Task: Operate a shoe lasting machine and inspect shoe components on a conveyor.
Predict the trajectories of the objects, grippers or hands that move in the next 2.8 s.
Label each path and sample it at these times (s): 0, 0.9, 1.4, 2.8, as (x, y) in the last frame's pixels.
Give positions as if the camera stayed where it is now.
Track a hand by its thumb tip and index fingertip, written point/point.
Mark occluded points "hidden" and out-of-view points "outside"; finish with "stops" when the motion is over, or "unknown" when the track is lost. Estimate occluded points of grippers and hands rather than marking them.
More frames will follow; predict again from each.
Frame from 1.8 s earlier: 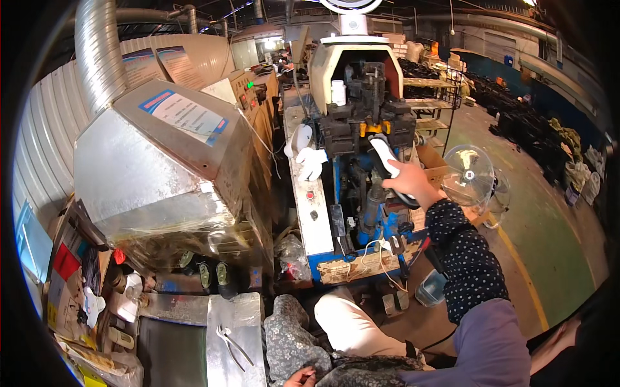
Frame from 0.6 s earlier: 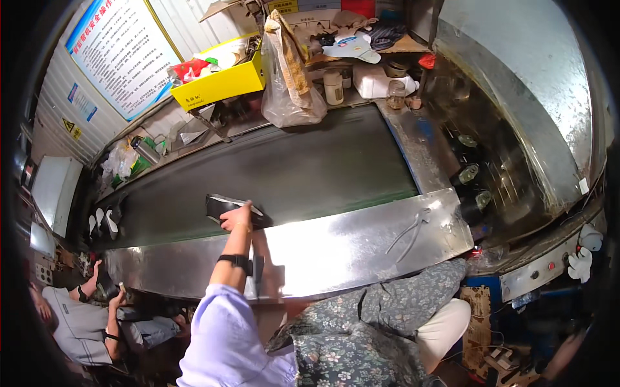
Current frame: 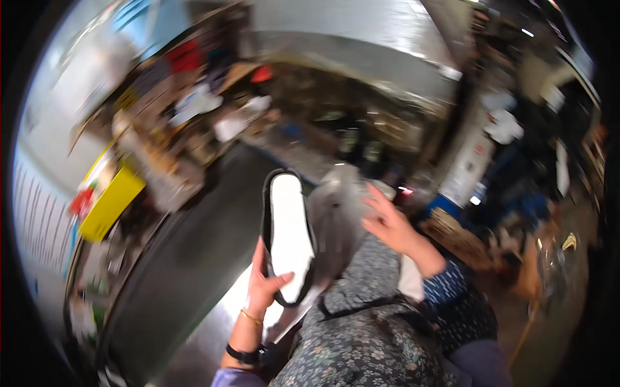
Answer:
black leather shoe on last with white insole: (289, 235) (379, 285) (379, 287) (372, 272)
left hand: (293, 277)/(269, 237) (377, 259)/(367, 233) (376, 258)/(375, 238) (370, 271)/(358, 254)
right hand: (370, 225)/(374, 192) (380, 248)/(377, 234) (406, 264)/(386, 272) (384, 274)/(397, 257)

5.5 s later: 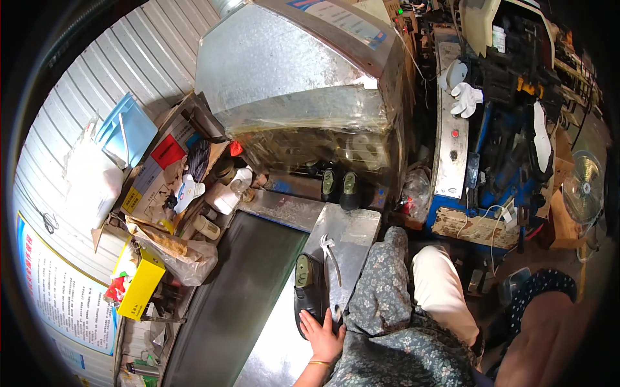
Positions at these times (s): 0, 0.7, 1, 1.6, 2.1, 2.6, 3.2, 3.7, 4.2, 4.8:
black leather shoe on last with white insole: (541, 137) (541, 137) (541, 137) (541, 137) (541, 137) (541, 133) (531, 129) (390, 275) (300, 188) (305, 186)
black leather shoe on last with white insole: (309, 293) (311, 293) (311, 293) (309, 293) (314, 294) (313, 284) (309, 288) (309, 288) (309, 288) (311, 277)
left hand: (345, 328)/(329, 311) (346, 328)/(331, 311) (346, 328)/(331, 311) (344, 328)/(331, 312) (346, 329)/(334, 312) (349, 323)/(338, 304) (417, 292)/(416, 279) (351, 288)/(373, 285) (298, 201)/(290, 190) (316, 296)/(292, 275)

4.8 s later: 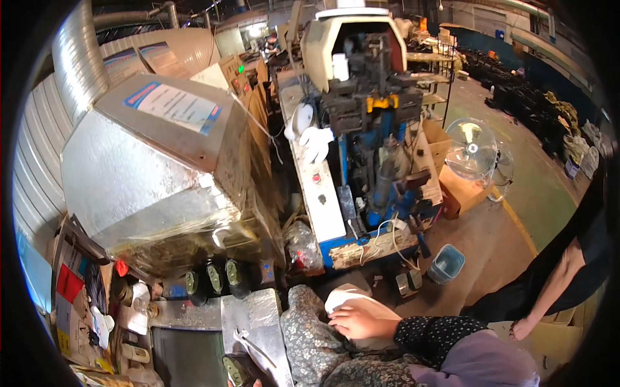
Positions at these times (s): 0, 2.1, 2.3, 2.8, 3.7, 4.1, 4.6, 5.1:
black leather shoe on last with white insole: (244, 372) (398, 117) stops
black leather shoe on last with white insole: hidden hidden hidden outside (308, 345) (339, 353) (339, 360) (333, 358)
left hand: (259, 384)/(228, 375) outside/(292, 386) outside outside (308, 383)/(285, 364) (323, 341)/(302, 322) (317, 344)/(300, 331) (313, 340)/(297, 329)
right hand: (338, 327)/(333, 324) (392, 147)/(405, 123) unknown

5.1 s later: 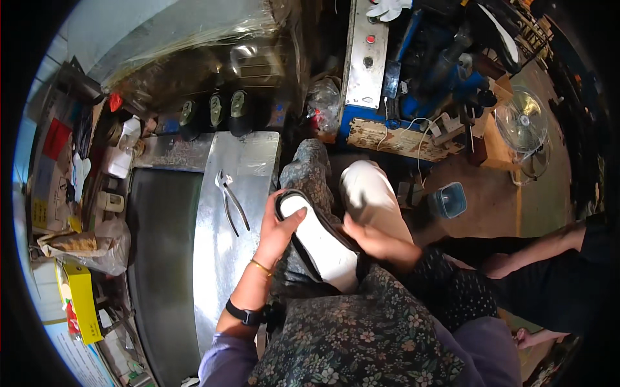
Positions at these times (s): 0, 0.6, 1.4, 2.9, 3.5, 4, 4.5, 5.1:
black leather shoe on last with white insole: (498, 37) (498, 37) (498, 37) (332, 238) (326, 234) (317, 238) (270, 278) (271, 272)
black leather shoe on last with white insole: (321, 242) (295, 242) (244, 234) (227, 230) stops
metal lasting pliers: (231, 202) (231, 202) (231, 202) (231, 202) (231, 202) (231, 202) (229, 182) (237, 172)
left hand: (305, 210)/(290, 190) (275, 207)/(271, 218) (247, 261)/(247, 248) (306, 181)/(318, 182) (295, 181)/(309, 182) (278, 193)/(288, 188) (223, 256)/(230, 256) (227, 254)/(235, 252)
right hand: (339, 224)/(330, 240) (301, 237)/(316, 209) (309, 204)/(298, 182) (339, 213)/(338, 196) (323, 190)/(325, 189) (307, 185)/(305, 183) (236, 198)/(236, 195) (234, 191)/(238, 178)

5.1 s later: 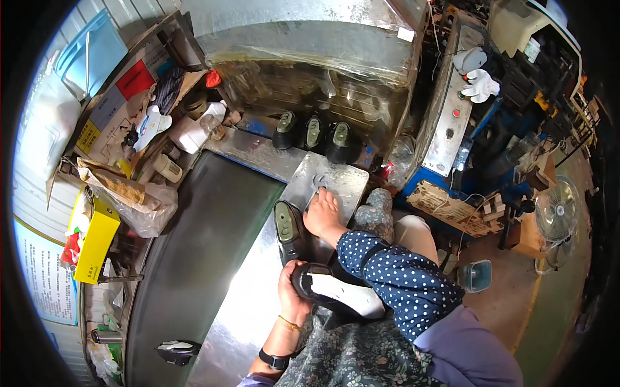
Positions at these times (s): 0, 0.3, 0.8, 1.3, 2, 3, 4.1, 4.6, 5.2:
black leather shoe on last with white insole: (337, 291) (342, 287) (361, 282) (381, 285) (392, 278) (382, 279) (430, 284) (414, 196) (301, 117)
metal lasting pliers: (318, 195) (321, 193) (389, 268) (394, 267) (411, 266) (398, 242) (308, 219) stops
left hand: (292, 264)/(300, 265) (299, 255)/(308, 256) (329, 238)/(336, 242) (352, 238)/(360, 242) (372, 229)/(377, 230) (375, 266)/(367, 234) (405, 313)/(427, 275) (306, 255)/(274, 235) (300, 253)/(264, 236)
right hand: (308, 211)/(316, 201) (332, 201)/(334, 192) (396, 287)/(398, 281) (402, 287)/(414, 282) (414, 288)/(421, 285) (402, 260)/(402, 267) (440, 274)/(416, 268) (444, 210)/(436, 194) (325, 180)/(330, 161)

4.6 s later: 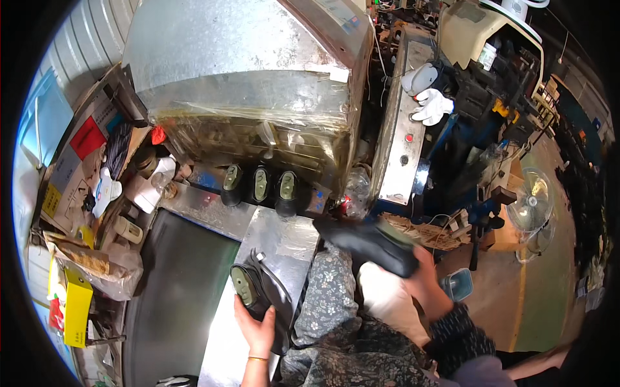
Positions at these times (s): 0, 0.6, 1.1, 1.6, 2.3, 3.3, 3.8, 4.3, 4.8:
black leather shoe on last with white insole: (368, 246) (249, 168) stops
black leather shoe on last with white insole: (260, 303) (253, 305) (418, 217) (517, 162) (512, 156) (510, 126) (511, 126) (512, 130) (513, 122)
left hand: (271, 312)/(236, 297) (265, 311)/(228, 298) (330, 349)/(332, 319) (316, 333)/(318, 324) (326, 330)/(328, 326) (319, 315)/(321, 314) (315, 313)/(317, 313) (312, 312)/(312, 312) (311, 309)/(311, 308)
right hand: (403, 254)/(393, 236) (279, 235)/(281, 213) (436, 277)/(445, 224) (510, 185)/(519, 156) (497, 186)/(511, 162) (496, 146)/(508, 127) (498, 145)/(510, 126) (498, 148)/(510, 129) (503, 133)/(520, 123)

